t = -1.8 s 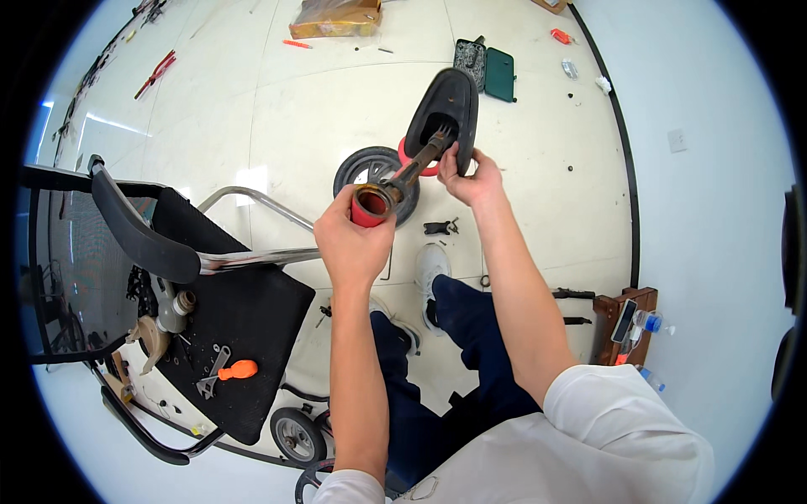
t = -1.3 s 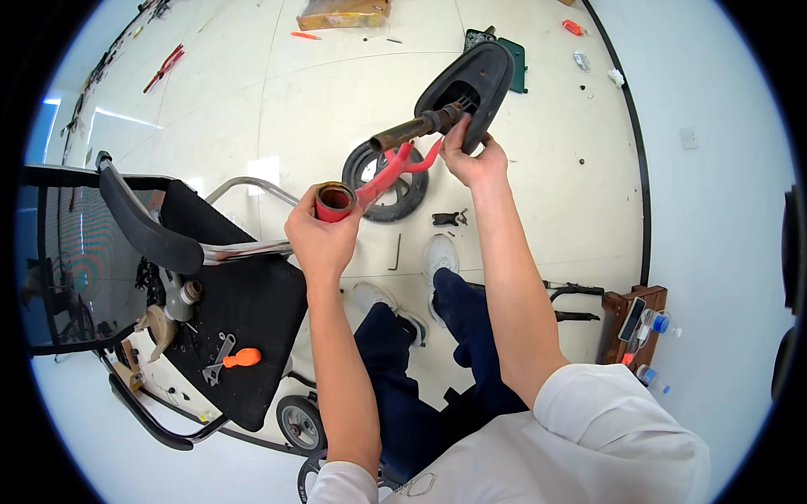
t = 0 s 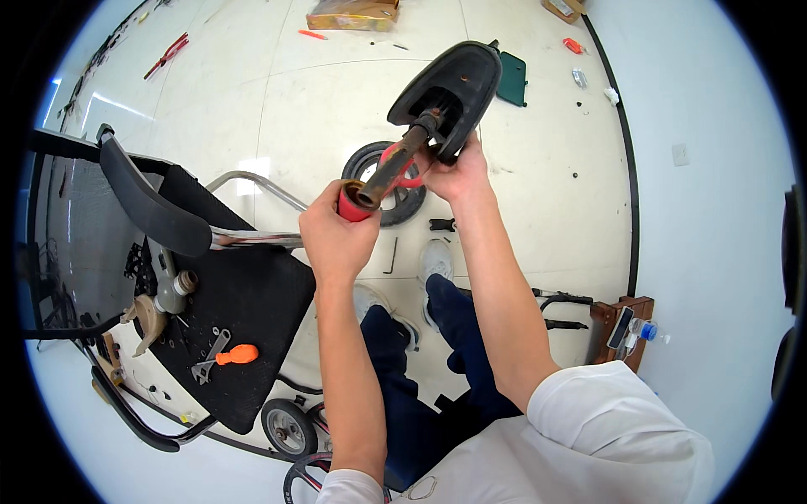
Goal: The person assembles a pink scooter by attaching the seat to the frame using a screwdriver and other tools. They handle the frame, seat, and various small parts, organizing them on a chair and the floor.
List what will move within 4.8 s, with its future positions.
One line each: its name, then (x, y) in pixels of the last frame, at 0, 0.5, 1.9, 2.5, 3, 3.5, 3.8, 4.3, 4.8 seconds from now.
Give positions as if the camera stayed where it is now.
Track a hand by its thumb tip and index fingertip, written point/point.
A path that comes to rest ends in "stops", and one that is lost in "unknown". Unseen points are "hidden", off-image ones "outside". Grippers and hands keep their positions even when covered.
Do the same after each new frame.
pink-red bike frame: (358, 205) (365, 203) (389, 180) (406, 189) (398, 168) (395, 181) (388, 184) (356, 195) (397, 219)
black saddle with seat post: (449, 96) (432, 96) (417, 107) (372, 142) (428, 129) (408, 123) (401, 137) (352, 147) (347, 159)
left hand: (373, 203)/(360, 194) (381, 201)/(367, 190) (398, 180)/(385, 173) (395, 175)/(373, 159) (397, 182)/(390, 177) (395, 188)/(386, 185) (394, 191)/(382, 184) (379, 188)/(354, 183) (385, 196)/(361, 171)
right hand: (463, 123)/(435, 120) (483, 103)/(441, 100) (460, 102)/(417, 105) (421, 121)/(411, 129) (420, 118)/(419, 104) (439, 121)/(453, 115) (433, 125)/(449, 111) (404, 116)/(423, 88) (398, 123)/(410, 94)

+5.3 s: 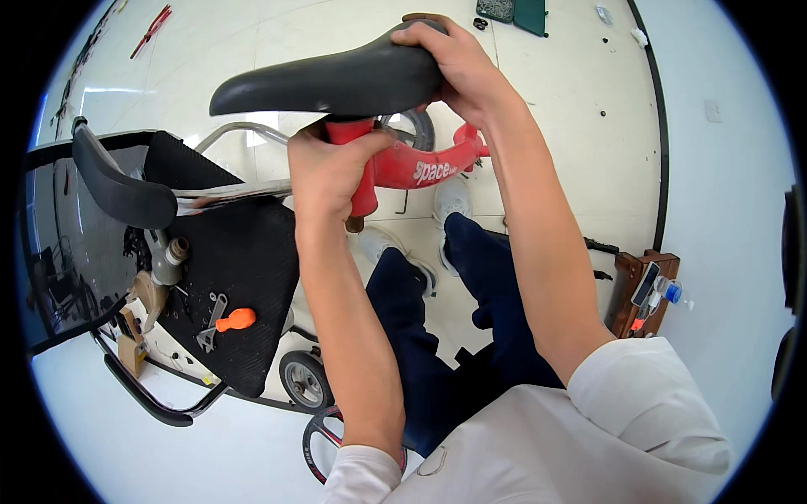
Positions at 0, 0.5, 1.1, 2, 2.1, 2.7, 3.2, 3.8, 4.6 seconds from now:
pink-red bike frame: (410, 166) (407, 134) (432, 132) (394, 157) (395, 155) (384, 155) (407, 157) (397, 176) (397, 207)
black saddle with seat post: (343, 81) (363, 75) (379, 81) (300, 94) (301, 91) (315, 74) outside (540, 23) (498, 39)
left hand: (389, 133)/(366, 120) (402, 118)/(376, 110) (395, 130)/(373, 113) (351, 141)/(326, 123) (350, 141)/(326, 120) (374, 120)/(350, 102) (391, 141)/(372, 130) (351, 200)/(330, 171) (334, 228)/(313, 191)
right hand: (395, 37)/(403, 27) (431, 26)/(408, 8) (437, 26)/(403, 4) (491, 5)/(470, 12) (498, 10)/(476, 15) (338, 133)/(341, 83) (369, 29)/(372, 4) (521, 43)/(528, 31) (498, 70)/(495, 48)

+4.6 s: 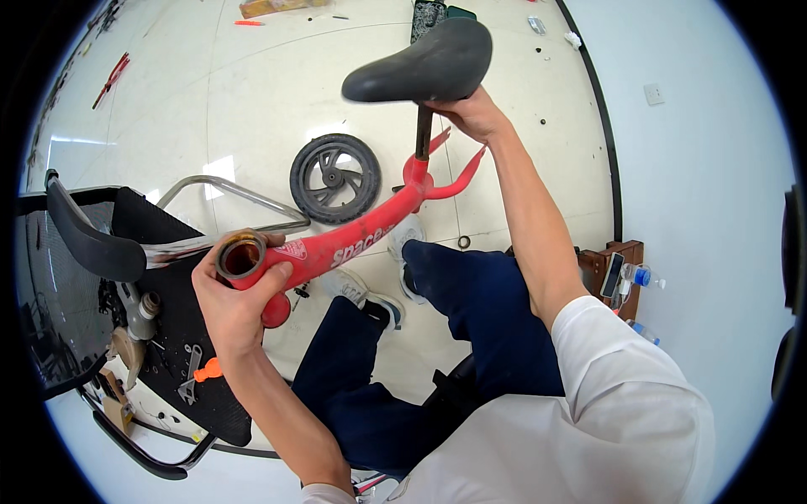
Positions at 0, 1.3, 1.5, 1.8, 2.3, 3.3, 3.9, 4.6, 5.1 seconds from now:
pink-red bike frame: (343, 243) (349, 221) (351, 205) (361, 189) (374, 159) (398, 99) (445, 79) (379, 67) (414, 62)
black saddle with seat post: (426, 68) (425, 99) (419, 115) (423, 126) (421, 119) (436, 145) (415, 138) (422, 113) (444, 113)
left hand: (287, 270)/(266, 238) (326, 238)/(306, 221) (339, 236)/(321, 211) (354, 226)/(343, 201) (359, 177)/(350, 151) (398, 95)/(400, 78) (430, 68)/(450, 47) (396, 94)/(384, 76) (421, 83)/(409, 75)
right hand: (428, 99)/(425, 77) (463, 128)/(476, 104) (439, 141)/(442, 82) (439, 156)/(411, 104) (436, 150)/(414, 101) (421, 173)/(432, 126) (392, 150)/(425, 108) (403, 131)/(431, 92) (418, 133)/(441, 89)

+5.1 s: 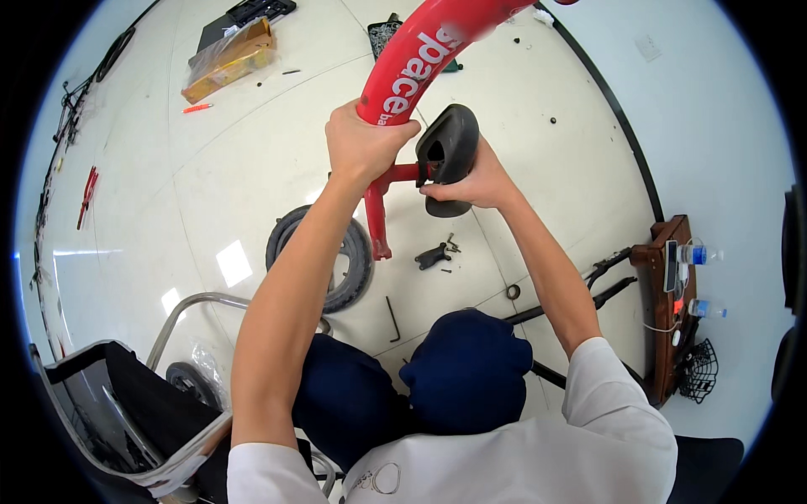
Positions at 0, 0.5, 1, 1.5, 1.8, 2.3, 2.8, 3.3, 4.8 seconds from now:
pink-red bike frame: (388, 98) (378, 115) (363, 186) (343, 209) (339, 214) (348, 217) (378, 199) (365, 222) (365, 222)
black saddle with seat post: (449, 154) (444, 160) (431, 191) (404, 200) (398, 204) (401, 206) (417, 198) (414, 206) (414, 206)
shiny silver bolt: outside outside outside outside outside outside outside outside (224, 464)
left hand: (409, 124)/(390, 119) (405, 134)/(382, 135) (382, 160)/(370, 167) (356, 182)/(350, 188) (353, 186)/(350, 192) (357, 188)/(354, 196) (386, 182)/(370, 180) (359, 454)/(346, 456) (225, 482)/(206, 475)
right hand: (426, 193)/(435, 123) (458, 202)/(477, 137) (447, 243)/(456, 196) (454, 258)/(458, 243) (450, 251)/(449, 236) (460, 248)/(462, 240) (468, 250)/(468, 245) (469, 233)/(467, 227) (466, 216)/(472, 216)

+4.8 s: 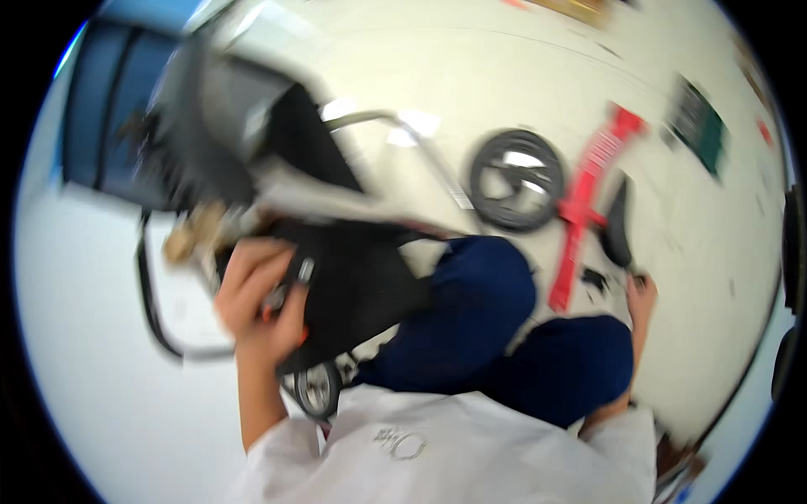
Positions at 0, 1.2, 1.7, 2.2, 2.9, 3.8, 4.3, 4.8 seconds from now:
black L-shaped hex key: (515, 290) (515, 290) (515, 290) (515, 290) (515, 290) (515, 290) (509, 298) (503, 315)
small dark steel bolt: hidden (586, 245) (615, 267) (593, 295) (608, 286) (618, 284) (616, 300) (607, 293)
shiny silver bolt: (306, 268) (586, 220) (612, 239) hidden hidden hidden hidden hidden
left hand: (295, 283)/(289, 264) (577, 216)/(577, 209) (606, 224)/(601, 214) (266, 173)/(254, 157) (220, 263)/(212, 270) (514, 254)/(505, 244) (504, 278)/(518, 288) (485, 295)/(484, 296)
right hand: (625, 272)/(627, 276) (594, 254)/(591, 249) (625, 273)/(616, 267) (588, 300)/(593, 302) (607, 291)/(603, 289) (621, 287)/(618, 286) (619, 302)/(615, 301) (613, 294)/(609, 291)

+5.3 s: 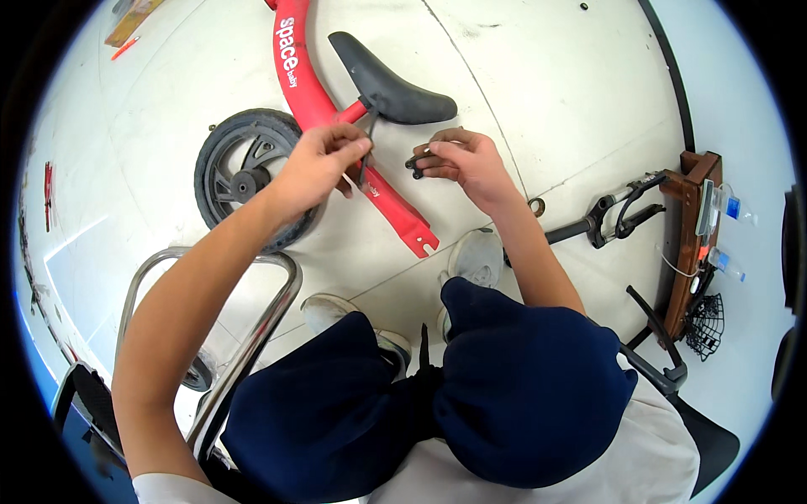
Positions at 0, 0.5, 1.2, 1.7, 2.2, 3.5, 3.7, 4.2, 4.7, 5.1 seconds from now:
pink-red bike frame: (318, 111) (335, 125) (344, 126) (341, 124) (339, 126) (357, 130) stops
black saddle with seat post: (388, 88) (373, 62) (378, 55) (386, 71) (396, 113) (427, 82) stops
black L-shaped hex key: (368, 141) (326, 52) hidden hidden hidden hidden hidden hidden hidden hidden
small dark steel bolt: (426, 151) hidden hidden hidden hidden (414, 116) (416, 115) (411, 112) (407, 110) hidden
left hand: (366, 140)/(369, 147) (337, 70)/(333, 76) (364, 80)/(368, 85) (376, 83)/(381, 86) (379, 92)/(382, 91) (392, 79)/(402, 87) stops
right hand: (434, 142)/(428, 144) (387, 111)/(383, 102) (377, 112)/(380, 114) (385, 112)/(387, 103) (380, 114)/(383, 108) (416, 120)/(417, 115) (416, 118)/(420, 113) (413, 117)/(415, 112) (410, 116)/(410, 107) (411, 116)/(416, 112)

